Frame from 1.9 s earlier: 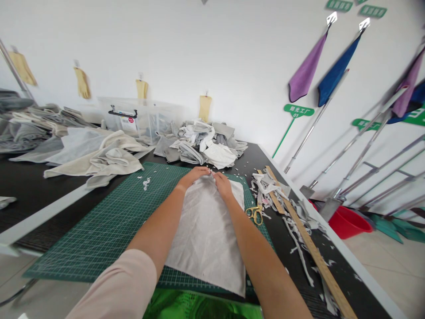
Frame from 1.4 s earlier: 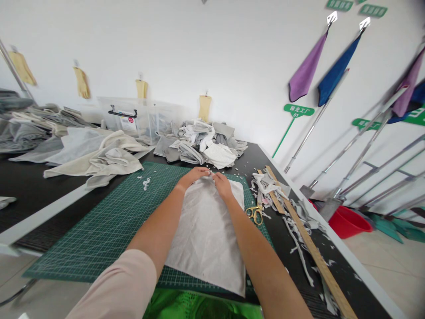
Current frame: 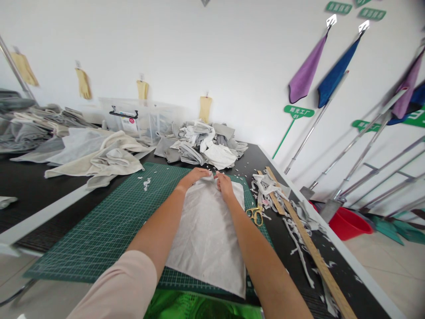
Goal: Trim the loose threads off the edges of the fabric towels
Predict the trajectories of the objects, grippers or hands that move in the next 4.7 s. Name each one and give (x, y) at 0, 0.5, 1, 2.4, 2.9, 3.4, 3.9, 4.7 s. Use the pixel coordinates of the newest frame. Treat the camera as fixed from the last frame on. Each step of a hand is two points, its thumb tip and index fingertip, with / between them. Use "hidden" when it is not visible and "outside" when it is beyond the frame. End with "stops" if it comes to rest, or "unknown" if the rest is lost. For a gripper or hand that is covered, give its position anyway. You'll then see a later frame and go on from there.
light grey fabric towel: (208, 233) (208, 234) (208, 233) (208, 234) (207, 234) (207, 232) (206, 218) (227, 187)
blue thread snips: (216, 177) (215, 176) (214, 177) (217, 176) (218, 176) (226, 169) (243, 157) (309, 141)
left hand: (212, 174)/(212, 175) (212, 173)/(213, 175) (211, 175)/(212, 177) (211, 175)/(212, 176) (211, 177)/(211, 177) (195, 182)/(197, 178) (190, 184)/(189, 178) (170, 170)/(168, 167)
right hand: (218, 170)/(215, 179) (216, 172)/(215, 180) (214, 174)/(214, 182) (217, 172)/(215, 178) (214, 176)/(214, 179) (221, 169)/(220, 172) (236, 155)/(242, 163) (290, 141)/(292, 142)

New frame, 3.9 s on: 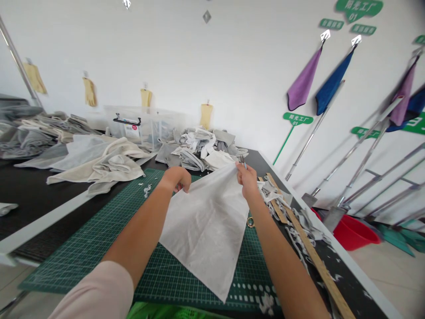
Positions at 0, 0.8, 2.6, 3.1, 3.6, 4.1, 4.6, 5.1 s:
light grey fabric towel: (206, 227) (228, 195) (218, 224) (211, 224) (210, 226) (204, 217) (198, 216) (199, 217)
blue thread snips: (244, 164) (308, 150) hidden (206, 179) (202, 183) (188, 185) (189, 178) (195, 178)
left hand: (190, 191)/(190, 184) (171, 177)/(168, 174) (184, 181)/(184, 184) (192, 181)/(193, 183) (191, 181)/(193, 182) (171, 173)/(173, 173) (178, 174)/(178, 174) (187, 176)/(186, 178)
right hand: (236, 162)/(243, 171) (289, 150)/(291, 151) unknown

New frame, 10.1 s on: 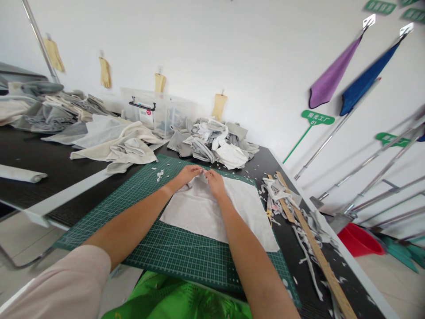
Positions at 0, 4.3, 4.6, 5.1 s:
light grey fabric towel: (214, 212) (211, 223) (210, 223) (206, 224)
blue thread snips: hidden (252, 176) (224, 172) (216, 171)

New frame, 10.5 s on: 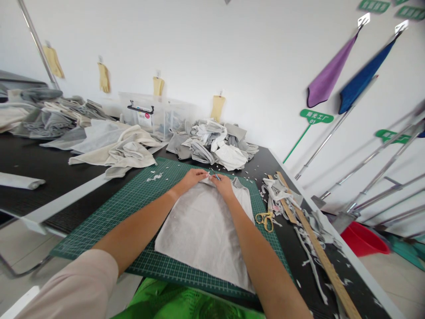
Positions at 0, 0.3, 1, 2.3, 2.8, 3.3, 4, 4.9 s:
light grey fabric towel: (205, 229) (205, 229) (213, 200) (235, 208) (230, 215) (229, 216) (222, 199) (225, 150)
blue thread snips: (215, 177) (220, 175) hidden (324, 172) (282, 186) (256, 195) (258, 197) (247, 204)
left hand: (209, 175)/(209, 177) (210, 178)/(209, 180) (197, 178)/(198, 179) (203, 151)/(201, 153) (204, 170)/(200, 172) (207, 166)/(201, 173) (209, 135)/(208, 139) (237, 100)/(231, 107)

